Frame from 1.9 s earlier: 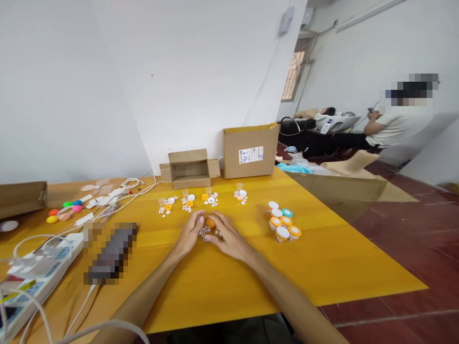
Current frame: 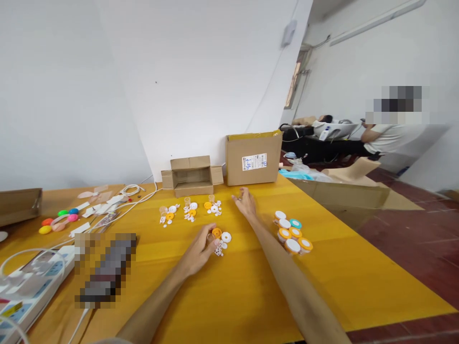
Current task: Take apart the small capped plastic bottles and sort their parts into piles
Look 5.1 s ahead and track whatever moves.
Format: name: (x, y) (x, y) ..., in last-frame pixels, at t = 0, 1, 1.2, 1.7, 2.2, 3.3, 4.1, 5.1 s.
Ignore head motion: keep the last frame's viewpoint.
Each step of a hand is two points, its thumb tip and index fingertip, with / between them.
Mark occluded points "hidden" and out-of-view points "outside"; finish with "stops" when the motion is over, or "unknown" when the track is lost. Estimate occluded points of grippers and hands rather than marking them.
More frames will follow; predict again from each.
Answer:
pile of bottle parts with orange cap and white lid: (220, 240) (221, 241) (221, 243) (226, 239) (240, 233) (263, 202) (261, 198) (259, 198)
left hand: (218, 240)/(217, 227) (222, 249)/(218, 226) (228, 261)/(224, 230) (235, 255)/(234, 237) (244, 243)/(244, 238) (265, 204)/(266, 202) (272, 200)/(263, 191) (266, 219)/(265, 201)

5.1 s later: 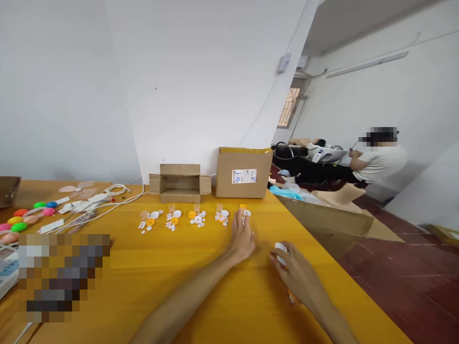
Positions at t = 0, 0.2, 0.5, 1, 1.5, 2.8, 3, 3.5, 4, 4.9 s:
small capped bottle with white inner mechanism: (270, 257) (270, 257) (270, 257) (270, 257) (270, 257) (270, 257) (270, 257) (270, 257) (264, 278) (160, 324)
left hand: (249, 235)/(250, 217) (251, 248)/(251, 238) (255, 242)/(249, 230) (255, 238)/(251, 224) (255, 237)/(250, 223) (223, 263)/(230, 251) (218, 268)/(225, 257) (219, 269)/(226, 259) (216, 269)/(223, 262) (184, 264)/(188, 250)
right hand: (273, 254)/(269, 255) (274, 254)/(269, 253) (273, 254)/(269, 254) (273, 254)/(269, 255) (271, 254)/(268, 255) (247, 249)/(242, 246) (238, 250)/(235, 242) (241, 235)/(242, 231) (255, 235)/(253, 225) (181, 249)/(181, 246)

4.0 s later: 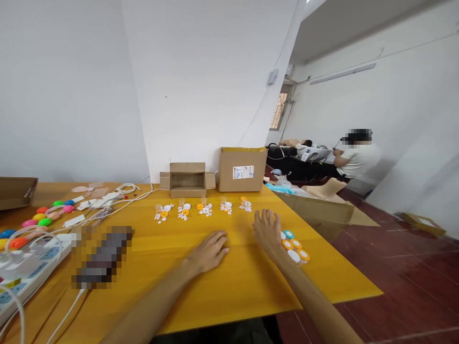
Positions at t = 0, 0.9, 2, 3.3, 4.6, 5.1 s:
small capped bottle with white inner mechanism: (271, 230) (200, 237) (199, 245) stops
left hand: (226, 250)/(231, 244) (198, 247)/(201, 235) (198, 234)/(195, 240) (202, 241)/(198, 240) (202, 243)/(202, 240) (203, 243)/(201, 234)
right hand: (256, 222)/(254, 214) (193, 236)/(193, 234) (193, 249)/(197, 239) (193, 251)/(199, 244) (193, 249)/(199, 241) (194, 246)/(199, 239)

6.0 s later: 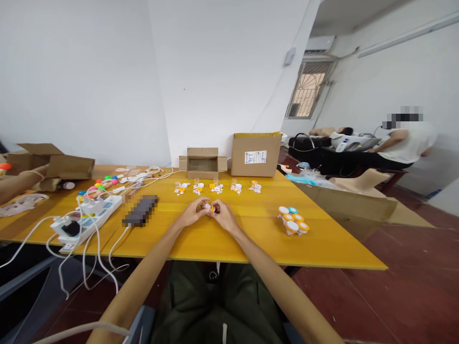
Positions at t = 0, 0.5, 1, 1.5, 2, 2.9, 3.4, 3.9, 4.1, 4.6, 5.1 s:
left hand: (210, 209)/(211, 204) (210, 208)/(210, 205) (207, 201)/(204, 209) (198, 198)/(197, 201) (195, 202)/(194, 205) (205, 208)/(209, 204) (207, 210)/(209, 213) stops

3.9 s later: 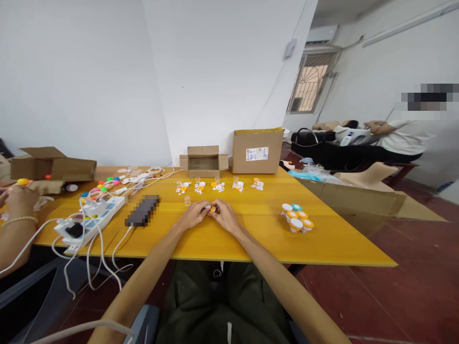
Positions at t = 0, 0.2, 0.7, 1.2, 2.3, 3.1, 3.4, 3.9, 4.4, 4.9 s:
left hand: (210, 208)/(211, 213) (211, 207)/(212, 213) (212, 207)/(211, 214) (212, 206)/(209, 214) (208, 205)/(209, 204) (212, 209)/(211, 208) stops
right hand: (209, 214)/(209, 211) (209, 213)/(209, 210) (209, 213)/(209, 211) (208, 213)/(209, 211) (222, 206)/(220, 200) (211, 205)/(209, 209) (211, 206)/(211, 213) (210, 206)/(212, 215) (211, 204)/(211, 215) (213, 202)/(212, 211)

